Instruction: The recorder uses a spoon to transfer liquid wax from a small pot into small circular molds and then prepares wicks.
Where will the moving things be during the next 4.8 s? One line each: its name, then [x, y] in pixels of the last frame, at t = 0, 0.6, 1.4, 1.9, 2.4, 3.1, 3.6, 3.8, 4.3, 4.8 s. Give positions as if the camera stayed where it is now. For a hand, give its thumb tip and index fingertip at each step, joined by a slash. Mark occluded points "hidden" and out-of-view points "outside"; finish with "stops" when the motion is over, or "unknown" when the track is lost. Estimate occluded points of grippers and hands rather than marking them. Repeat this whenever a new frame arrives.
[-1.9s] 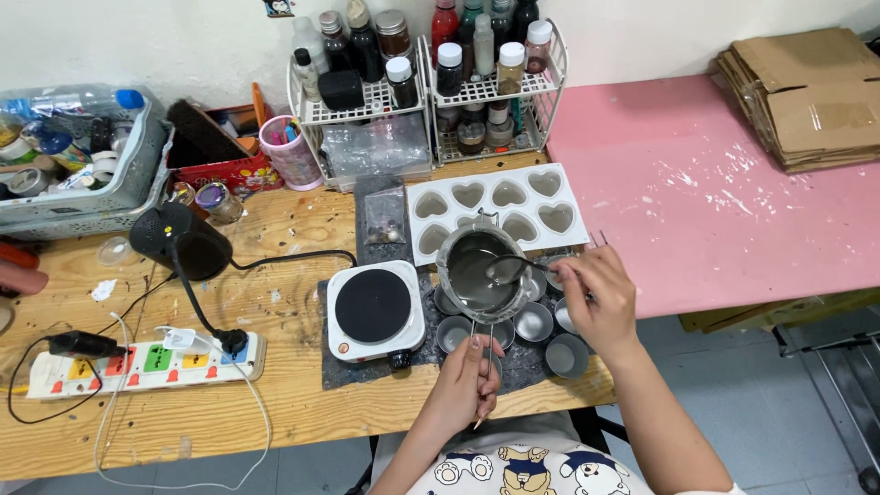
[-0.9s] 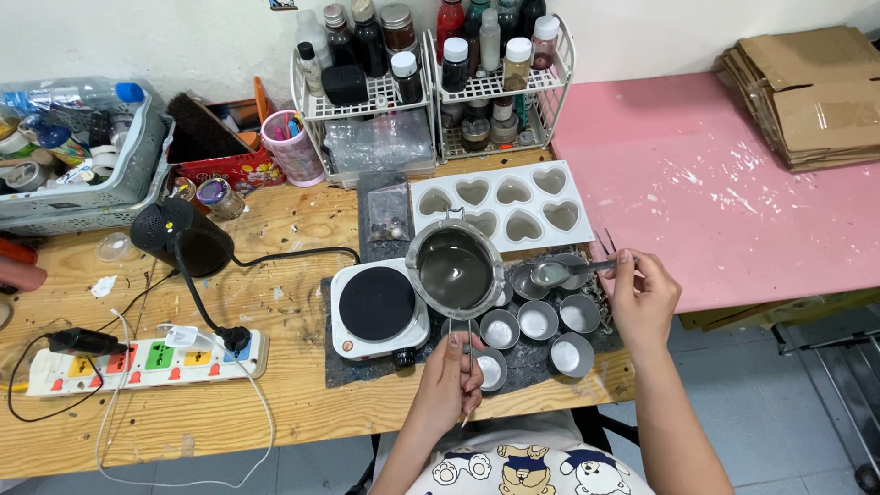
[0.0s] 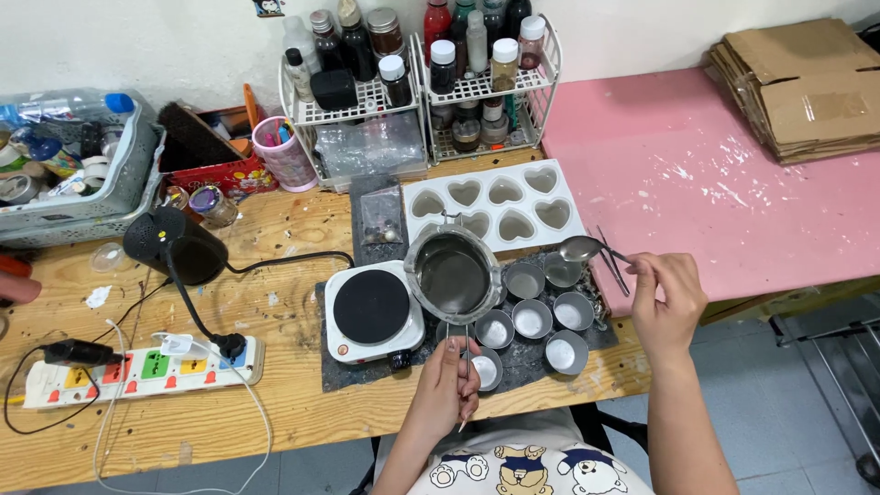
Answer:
small steel melting pot: [452, 274] [450, 280] [422, 280] [424, 280] [441, 281] [432, 283] [405, 281] [401, 284] [385, 294] [386, 297]
metal spoon: [605, 252] [491, 281] [535, 269] [534, 269] [503, 261] [515, 270] [529, 270] [530, 271] [499, 284] [436, 279]
left hand: [452, 339]/[478, 357] [448, 349]/[475, 367] [428, 348]/[457, 360] [429, 347]/[459, 361] [445, 350]/[471, 365] [437, 352]/[464, 367] [412, 352]/[443, 362] [407, 355]/[440, 365] [393, 365]/[426, 375] [395, 368]/[426, 379]
right hand: [642, 257]/[635, 256] [519, 274]/[514, 272] [583, 240]/[570, 247] [557, 266]/[551, 264] [529, 266]/[523, 264] [569, 235]/[556, 245] [558, 251]/[553, 256] [564, 248]/[556, 253] [501, 277]/[497, 271] [461, 284]/[457, 281]

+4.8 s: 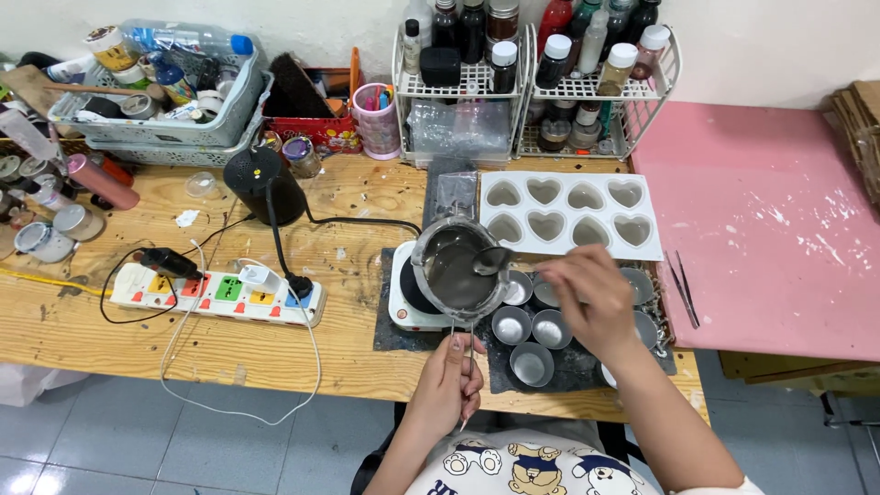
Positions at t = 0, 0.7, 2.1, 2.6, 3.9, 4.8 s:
metal spoon: [523, 260] [528, 261] [524, 254] [533, 263] [528, 259] [555, 289]
right hand: [547, 269]/[543, 265] [577, 226]/[564, 234] [550, 255]/[544, 253] [580, 233]/[568, 239] [561, 244]/[553, 244] [607, 256]/[591, 265]

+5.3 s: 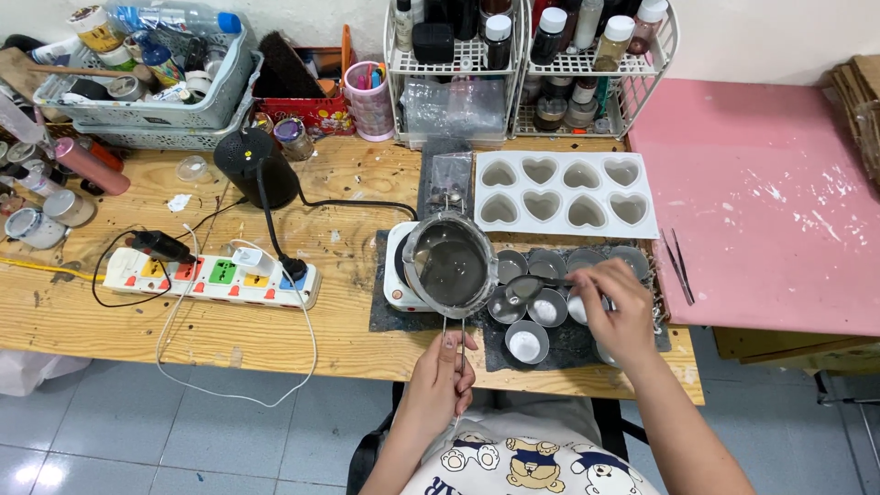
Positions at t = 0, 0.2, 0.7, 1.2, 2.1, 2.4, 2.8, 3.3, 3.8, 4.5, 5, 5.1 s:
small steel melting pot: [450, 264] [450, 264] [490, 265] [509, 269] [493, 264] [494, 266] [505, 280] [506, 293] [487, 297] [482, 295] [538, 285] [548, 283]
metal spoon: [553, 282] [550, 285] [554, 257] [555, 274] [593, 293] [602, 297] [575, 276] [549, 295] [581, 316] [584, 336] [612, 290] [605, 289]
left hand: [449, 335]/[475, 352] [450, 335]/[474, 351] [480, 334]/[502, 355] [497, 337]/[517, 361] [485, 332]/[506, 354] [486, 334]/[507, 356] [490, 349]/[510, 373] [489, 362]/[507, 387] [476, 367]/[495, 391] [471, 365]/[493, 387] [517, 352]/[537, 378] [526, 351]/[544, 376]
right hand: [576, 276]/[570, 272] [572, 287]/[568, 283] [586, 261]/[580, 256] [606, 246]/[593, 251] [616, 295]/[609, 289] [637, 303]/[625, 303] [609, 278]/[600, 275] [595, 267]/[581, 272] [632, 282]/[616, 290] [626, 332]/[615, 336] [653, 295]/[644, 294] [641, 290]/[635, 289]

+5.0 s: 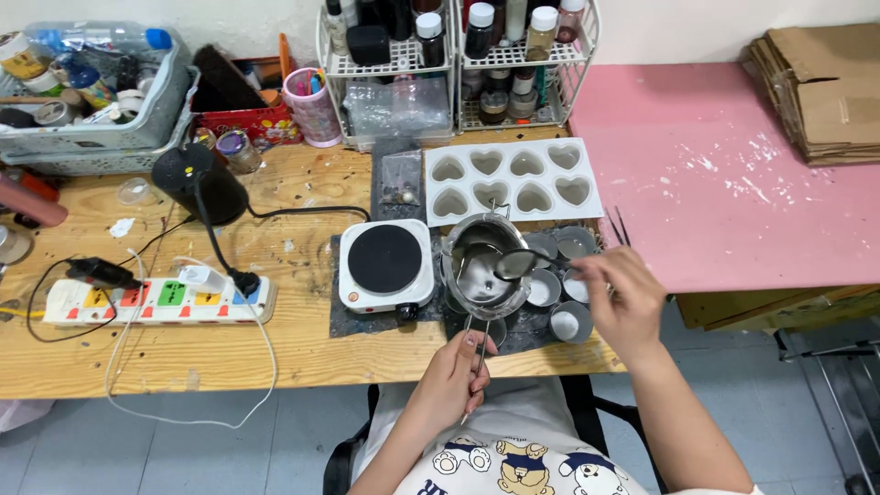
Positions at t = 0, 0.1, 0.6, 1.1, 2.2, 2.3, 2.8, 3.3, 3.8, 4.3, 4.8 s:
small steel melting pot: [485, 265] [495, 262] [508, 256] [483, 245] [514, 250] [515, 250] [499, 249] [492, 243] [515, 240] [555, 241] [553, 241]
metal spoon: [549, 260] [543, 260] [555, 261] [590, 263] [564, 249] [558, 253] [589, 258] [588, 261] [609, 243] [591, 252] [611, 254]
left hand: [470, 332]/[493, 356] [478, 330]/[500, 353] [491, 319]/[509, 344] [474, 310]/[495, 331] [498, 314]/[516, 338] [500, 315]/[516, 340] [485, 314]/[506, 338] [481, 310]/[501, 331] [499, 304]/[517, 325] [532, 309]/[547, 327] [531, 304]/[545, 327]
right hand: [586, 260]/[578, 260] [575, 257]/[570, 257] [604, 232]/[591, 239] [636, 239]/[624, 244] [596, 251]/[590, 248] [593, 245]/[586, 247] [649, 234]/[634, 240] [620, 260]/[611, 259] [661, 250]/[650, 250] [638, 235]/[623, 238] [677, 230]/[658, 236]

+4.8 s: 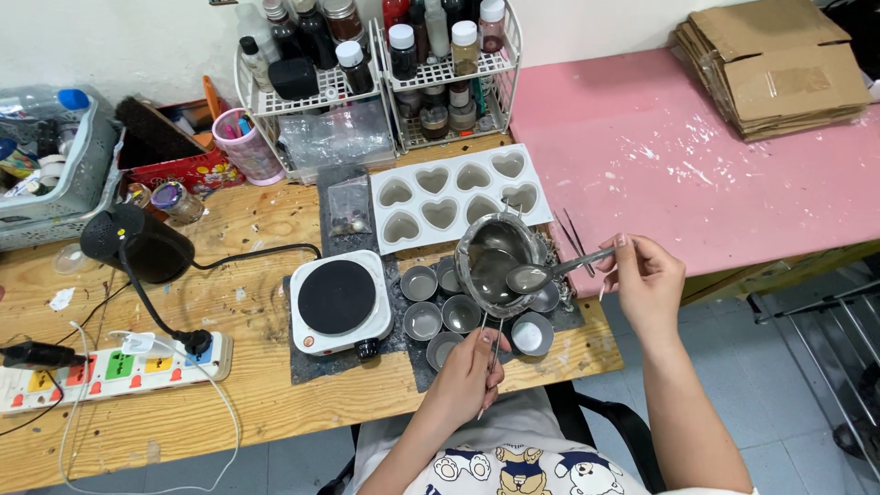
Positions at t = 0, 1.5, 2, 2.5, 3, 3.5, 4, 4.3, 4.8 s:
small steel melting pot: [500, 264] [502, 267] [482, 269] [472, 272] [485, 279] [494, 289] [483, 288] [477, 285] [482, 290]
metal spoon: [561, 268] [540, 271] [567, 271] [587, 280] [552, 278] [540, 293] [578, 302] [579, 312] [584, 298]
left hand: [486, 332]/[504, 353] [489, 336]/[508, 357] [474, 337]/[494, 358] [461, 341]/[484, 361] [470, 350]/[490, 371] [477, 362]/[497, 381] [472, 357]/[491, 380] stops
right hand: [621, 238]/[604, 244] [572, 269]/[567, 266] [629, 245]/[615, 249] [620, 274]/[612, 275] [586, 283]/[583, 282] [586, 263]/[575, 269] [632, 270]/[619, 276] [606, 305]/[601, 306] [631, 299]/[622, 297]

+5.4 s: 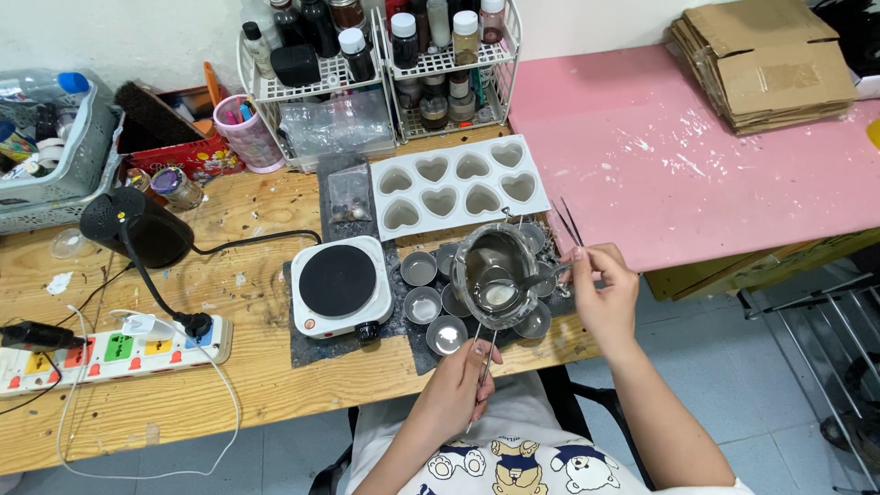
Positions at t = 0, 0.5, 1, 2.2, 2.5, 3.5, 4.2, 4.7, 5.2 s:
small steel melting pot: [495, 275] [484, 269] [458, 262] [425, 241] [408, 237] [453, 230] [430, 230] [423, 234] [435, 243]
metal spoon: [533, 281] [576, 284] [573, 300] [464, 235] [484, 232] [481, 225] [529, 224] [524, 229] [471, 244]
left hand: [479, 344]/[498, 366] [473, 336]/[491, 361] [448, 331]/[472, 350] [420, 309]/[440, 329] [408, 307]/[431, 325] [445, 297]/[464, 319] [430, 299]/[449, 317] [422, 302]/[443, 320] [428, 310]/[449, 335]
right hand: [576, 251]/[566, 259] [630, 249]/[616, 258] [592, 309]/[590, 311] [496, 206]/[489, 212] [528, 195]/[519, 203] [511, 221]/[505, 219] [578, 197]/[567, 203] [559, 230]/[550, 228] [498, 229]/[492, 230]

